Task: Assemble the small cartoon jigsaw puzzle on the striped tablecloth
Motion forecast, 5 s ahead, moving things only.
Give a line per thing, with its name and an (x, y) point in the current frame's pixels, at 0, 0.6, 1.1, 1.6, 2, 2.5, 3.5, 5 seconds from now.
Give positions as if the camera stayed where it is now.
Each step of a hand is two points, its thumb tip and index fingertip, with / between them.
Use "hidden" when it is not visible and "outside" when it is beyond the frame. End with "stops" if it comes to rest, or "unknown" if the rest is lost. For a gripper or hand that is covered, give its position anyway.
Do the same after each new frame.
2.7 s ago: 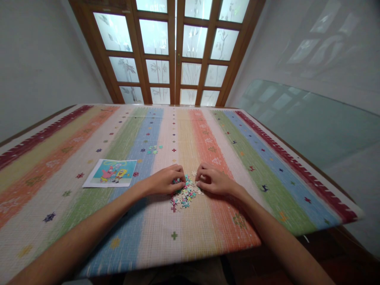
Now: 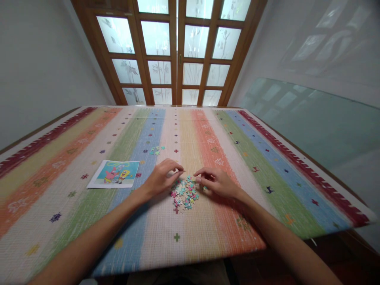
pale green puzzle piece: (180, 171) hidden hidden (160, 154) (163, 152) stops
left hand: (181, 173)/(183, 173) (168, 165)/(166, 167) (166, 161)/(163, 158) (165, 162)/(163, 157) (170, 184)/(173, 183) (168, 195)/(170, 197) (172, 189)/(173, 190) (147, 166)/(149, 164)
right hand: (196, 181)/(193, 180) (197, 182)/(195, 185) (197, 182)/(195, 185) (198, 181)/(195, 185) (199, 180)/(196, 183) (190, 202)/(184, 199) (191, 205)/(189, 196) (190, 202)/(188, 193)

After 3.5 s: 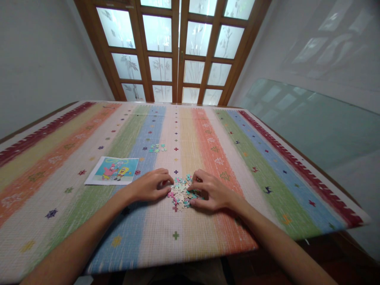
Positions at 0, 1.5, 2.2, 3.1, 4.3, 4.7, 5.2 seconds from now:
light turquoise puzzle piece: hidden hidden hidden (178, 182) (154, 155) (156, 151) (156, 151)
left hand: (171, 187)/(173, 188) (146, 163)/(149, 162) (157, 166)/(161, 162) (179, 183)/(179, 184) (157, 162)/(157, 159) (164, 168)/(166, 166) (179, 190)/(181, 190)
right hand: (190, 204)/(188, 195) (190, 201)/(187, 191) (191, 191)/(187, 189) (199, 179)/(193, 183) (198, 179)/(193, 182) (195, 182)/(192, 183) (187, 199)/(185, 194)

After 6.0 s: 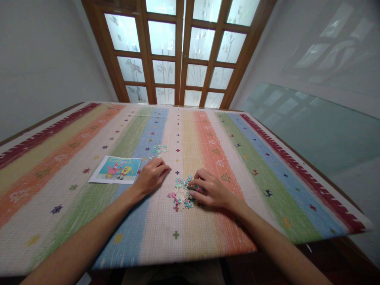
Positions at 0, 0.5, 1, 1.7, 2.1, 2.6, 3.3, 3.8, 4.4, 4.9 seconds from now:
pale yellow-green puzzle piece: (169, 169) (169, 170) (159, 158) stops
blue and white puzzle piece: hidden hidden hidden hidden hidden (172, 181) (151, 164) stops
left hand: (169, 169)/(169, 172) (169, 171)/(168, 175) (167, 167)/(166, 161) (174, 181)/(178, 177) (176, 186)/(178, 186) (171, 183)/(175, 187) (140, 169)/(148, 167) (142, 168)/(149, 165) (174, 189)/(178, 190) (173, 186)/(173, 189)
right hand: (191, 192)/(189, 189) (190, 193)/(190, 191) (191, 192)/(191, 192) (191, 192)/(190, 192) (190, 194)/(190, 193) (191, 193)/(191, 192) (190, 192)/(191, 193) (191, 192)/(190, 191) (188, 201)/(184, 195) (188, 203)/(184, 194)

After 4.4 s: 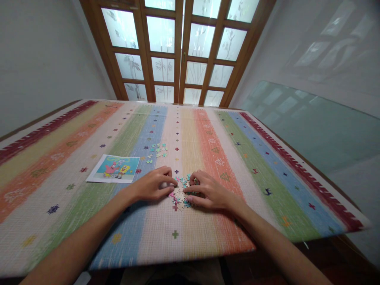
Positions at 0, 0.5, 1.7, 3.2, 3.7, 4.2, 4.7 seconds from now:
cream and green puzzle piece: hidden hidden (171, 180) hidden (156, 162) stops
right hand: (188, 200)/(183, 194) (187, 202)/(184, 193) (191, 192)/(191, 190) stops

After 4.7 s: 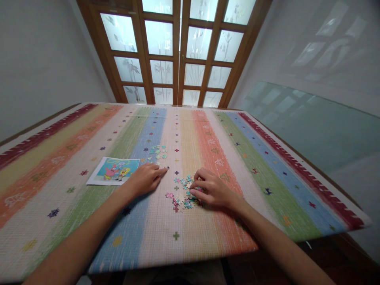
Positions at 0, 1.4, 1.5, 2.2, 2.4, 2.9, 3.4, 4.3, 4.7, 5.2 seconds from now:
dark blue patterned puzzle piece: hidden hidden hidden hidden hidden hidden hidden hidden (177, 193) (152, 170)
left hand: (159, 176)/(166, 173) (161, 173)/(165, 172) (168, 178)/(172, 178) (174, 185)/(180, 184) (172, 185)/(176, 187) (183, 188)/(185, 187) (179, 183)/(181, 182) (171, 201)/(179, 198) (176, 196)/(177, 198) (152, 170)/(152, 173)
right hand: (191, 192)/(192, 192) (192, 190)/(192, 191) (192, 188)/(191, 190) (192, 190)/(188, 187) (192, 189)/(191, 188) (190, 194)/(186, 189) (191, 194)/(187, 190) (192, 200)/(190, 199) (192, 198)/(191, 200) (191, 193)/(191, 197)

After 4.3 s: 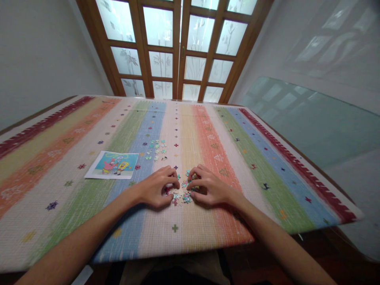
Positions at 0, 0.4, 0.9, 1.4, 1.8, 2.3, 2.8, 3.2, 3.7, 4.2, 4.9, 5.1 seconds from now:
dark blue patterned puzzle piece: hidden (176, 188) (151, 164) (147, 167) (147, 165) (146, 165) (146, 165) (146, 165) (146, 165) (146, 165) hidden hidden
teal puzzle piece: hidden hidden hidden hidden hidden hidden hidden hidden hidden (179, 186) (156, 163) (156, 165)
left hand: (170, 195)/(178, 193) (175, 190)/(176, 192) (151, 165)/(151, 168) (144, 168)/(147, 170) (143, 167)/(149, 168) (187, 190)/(187, 184) (179, 181)/(183, 178) (181, 183)/(181, 183) (179, 190)/(179, 191) (180, 187)/(181, 190) (152, 163)/(153, 166) (153, 166)/(154, 169)
right hand: (191, 194)/(188, 193) (191, 192)/(190, 194) (190, 188)/(190, 191) (191, 187)/(190, 190) (191, 185)/(190, 188) (191, 183)/(193, 187) (192, 180)/(191, 185) (191, 187)/(186, 188) (189, 191)/(185, 191) (190, 194)/(187, 196) stops

